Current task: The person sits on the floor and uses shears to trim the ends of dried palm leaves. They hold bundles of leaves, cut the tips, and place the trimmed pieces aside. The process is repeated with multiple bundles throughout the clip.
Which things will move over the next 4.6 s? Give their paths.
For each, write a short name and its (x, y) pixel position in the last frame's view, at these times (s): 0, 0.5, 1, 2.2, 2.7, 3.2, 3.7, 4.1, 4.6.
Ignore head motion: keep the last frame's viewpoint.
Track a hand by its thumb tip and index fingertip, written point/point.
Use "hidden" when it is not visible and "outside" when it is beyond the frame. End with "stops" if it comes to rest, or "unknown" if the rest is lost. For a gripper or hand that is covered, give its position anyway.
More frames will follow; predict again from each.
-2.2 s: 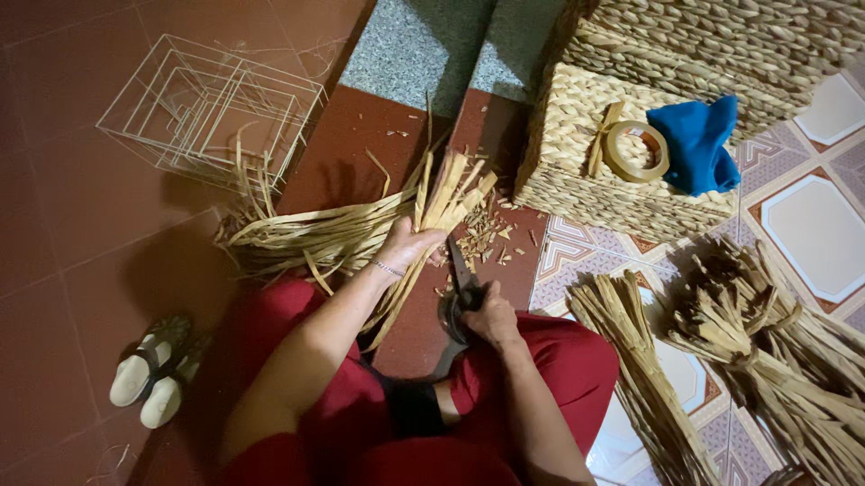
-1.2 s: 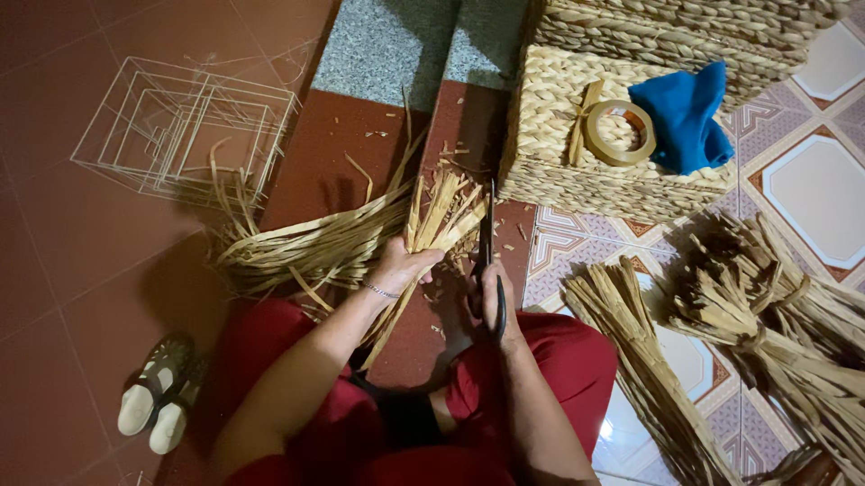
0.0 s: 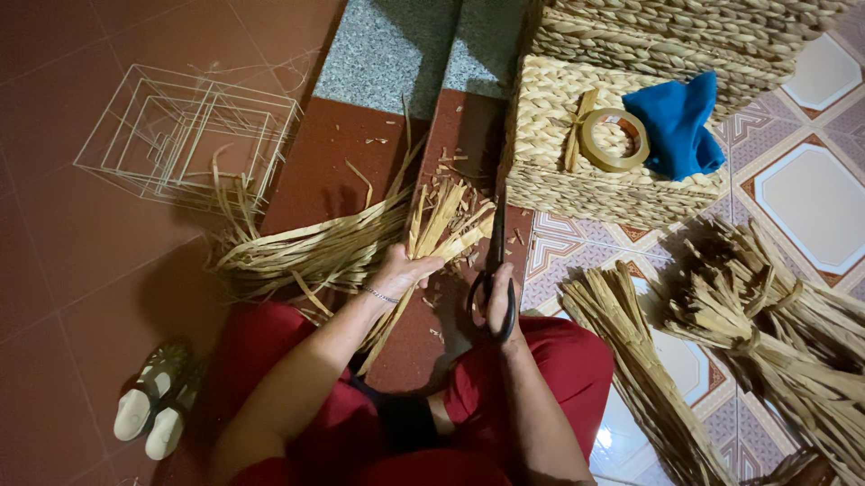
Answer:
black metal shears: (496, 262) (488, 263) (491, 268) (482, 266) (480, 271) (472, 270) (482, 266) (487, 267) (477, 270)
left hand: (443, 260)/(439, 258) (442, 257)/(429, 256) (447, 266)/(444, 265) (438, 247)/(438, 244) (433, 240)/(440, 246) (432, 241)/(432, 234) (441, 251)/(440, 249) (441, 246)/(434, 236) (437, 239)/(433, 240)
right hand: (512, 265)/(479, 281) (502, 264)/(469, 280) (505, 266)/(475, 276) (484, 271)/(475, 273) (491, 277)/(464, 275) (485, 277)/(460, 285) (486, 273)/(473, 283) (495, 271)/(476, 274) (487, 277)/(463, 274)

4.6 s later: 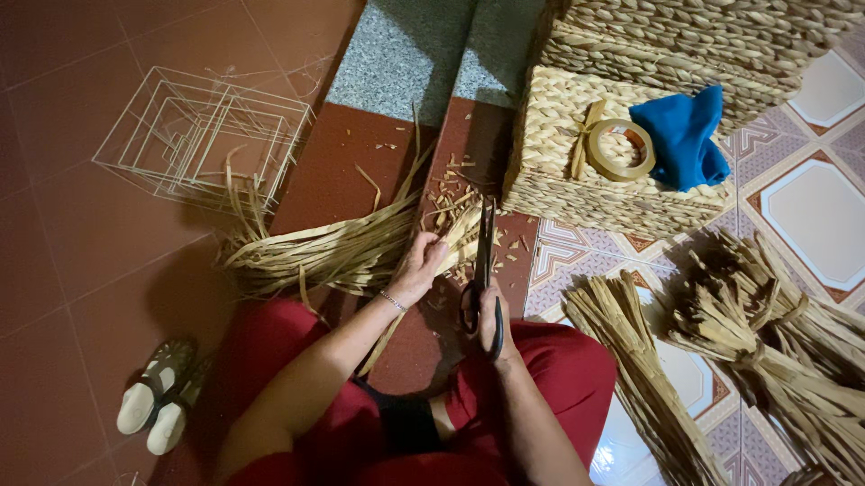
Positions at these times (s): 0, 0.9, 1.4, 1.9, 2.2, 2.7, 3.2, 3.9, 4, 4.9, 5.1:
black metal shears: (484, 275) (485, 276) (509, 271) (464, 282) (461, 296) stops
small bunch of dried leaf strips: (423, 274) (428, 277) (423, 269) (413, 259) (421, 273) (436, 306) (439, 311) (502, 255) (497, 250) (382, 217) (386, 205)
left hand: (444, 245)/(440, 246) (454, 258)/(447, 250) (452, 254)/(435, 235) (439, 245)/(441, 242) (451, 258)/(453, 261) (465, 285)/(466, 307) (466, 320)/(460, 289) (453, 286)/(449, 251) (480, 301)/(474, 288) (367, 166)/(375, 173) (388, 178)/(391, 183)
right hand: (493, 284)/(469, 280) (486, 284)/(474, 278) (506, 272)/(491, 277) (464, 305)/(480, 278) (464, 295)/(474, 280) (481, 284)/(471, 300) (473, 284)/(469, 290) (600, 272)/(587, 269) (591, 273)/(577, 267) (418, 341)/(411, 316) (428, 347)/(399, 320)

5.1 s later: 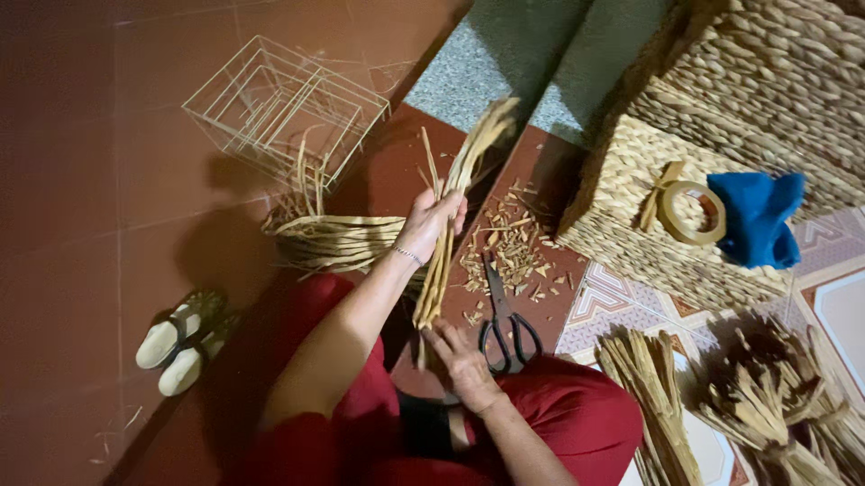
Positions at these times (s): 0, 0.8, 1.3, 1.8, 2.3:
black metal shears: (500, 308) (498, 330) (499, 321) (499, 340) (575, 321)
small bunch of dried leaf strips: (449, 219) (447, 286) (439, 273) (428, 252) (432, 258)
left hand: (458, 194)/(459, 200) (486, 281)/(498, 276) (474, 269)/(483, 263) (460, 238)/(461, 228) (466, 250)/(472, 241)
right hand: (452, 365)/(432, 332) (491, 351)/(509, 326) (491, 342)/(513, 321) (487, 358)/(488, 333) (574, 333)/(541, 309)

